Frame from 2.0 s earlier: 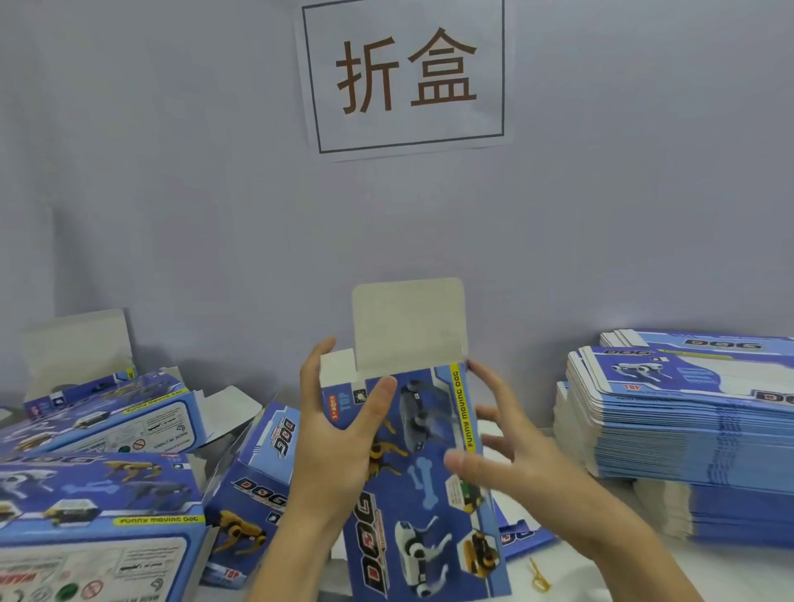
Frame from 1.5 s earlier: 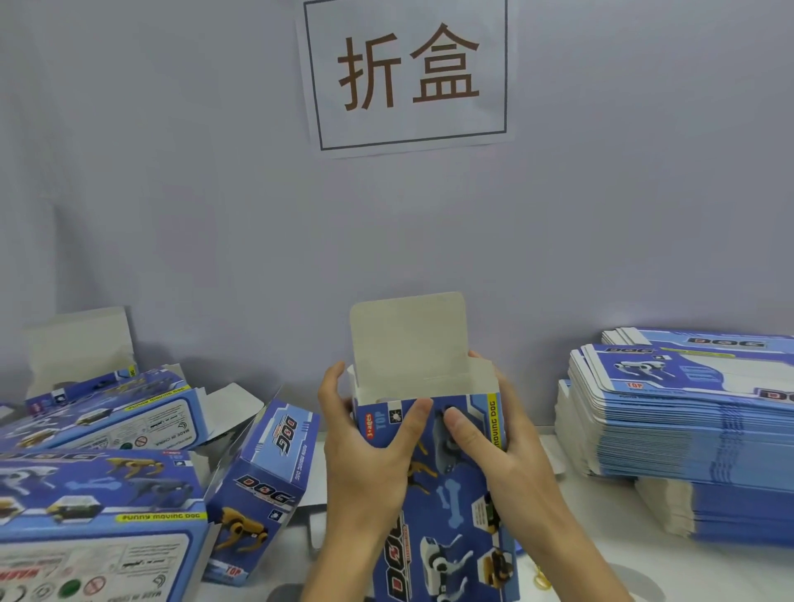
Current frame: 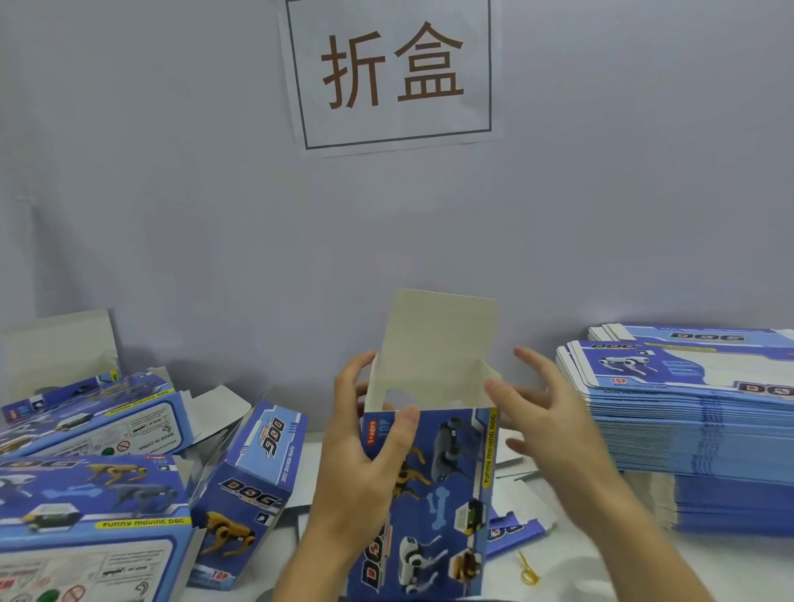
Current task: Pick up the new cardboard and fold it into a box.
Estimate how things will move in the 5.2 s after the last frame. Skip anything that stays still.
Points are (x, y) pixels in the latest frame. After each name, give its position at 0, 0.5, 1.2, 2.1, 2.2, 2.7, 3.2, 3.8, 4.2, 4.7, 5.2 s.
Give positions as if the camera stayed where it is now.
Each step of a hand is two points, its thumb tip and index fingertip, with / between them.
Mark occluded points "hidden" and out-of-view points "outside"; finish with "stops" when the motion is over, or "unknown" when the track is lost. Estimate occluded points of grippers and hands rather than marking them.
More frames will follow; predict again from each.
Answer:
blue robot dog toy box: (428, 484) (447, 435) (414, 456) (432, 467) (446, 473) (449, 490) (448, 492) (441, 498) (410, 492) (404, 486) (426, 467)
left hand: (423, 403)/(385, 350) (484, 435)/(464, 344) (389, 366)/(371, 329) (377, 352)/(335, 315) (431, 369)/(406, 328) (480, 410)/(468, 430) (456, 399)/(450, 445) (445, 392)/(430, 411) (367, 388)/(366, 363) (353, 374)/(352, 347) (392, 379)/(381, 390)
right hand: (479, 376)/(497, 347) (529, 408)/(511, 403) (458, 381)/(468, 323) (466, 374)/(474, 319) (453, 376)/(451, 333) (468, 375)/(479, 405) (460, 389)/(464, 420) (456, 397)/(439, 395) (467, 387)/(450, 376) (427, 427)/(433, 370) (445, 413)/(461, 347)

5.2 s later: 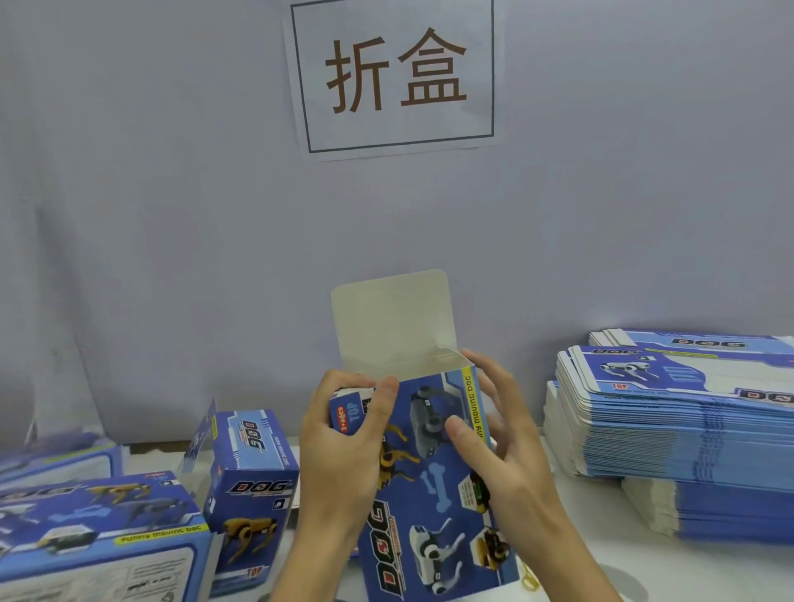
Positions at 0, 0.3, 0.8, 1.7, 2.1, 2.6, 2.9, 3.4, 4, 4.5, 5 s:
blue robot dog toy box: (428, 472) (434, 488) (449, 501) (469, 448) (455, 531) (452, 537) (461, 536) (459, 542) (485, 465) (428, 431) (435, 377)
left hand: (394, 384)/(383, 394) (375, 373)/(407, 392) (382, 396)/(392, 350) (367, 374)/(384, 362) (364, 419)/(375, 417) (406, 421)/(404, 404) (409, 418)/(407, 403) (410, 423)/(415, 423) (421, 534)/(421, 422) (379, 397)/(415, 428) (382, 407)/(385, 390)
right hand: (447, 418)/(463, 351) (495, 383)/(465, 399) (484, 393)/(473, 353) (529, 362)/(514, 342) (468, 398)/(443, 425) (467, 418)/(452, 409) (472, 414)/(463, 384) (471, 423)/(479, 424) (615, 351)/(629, 341) (463, 401)/(469, 366) (550, 382)/(533, 365)

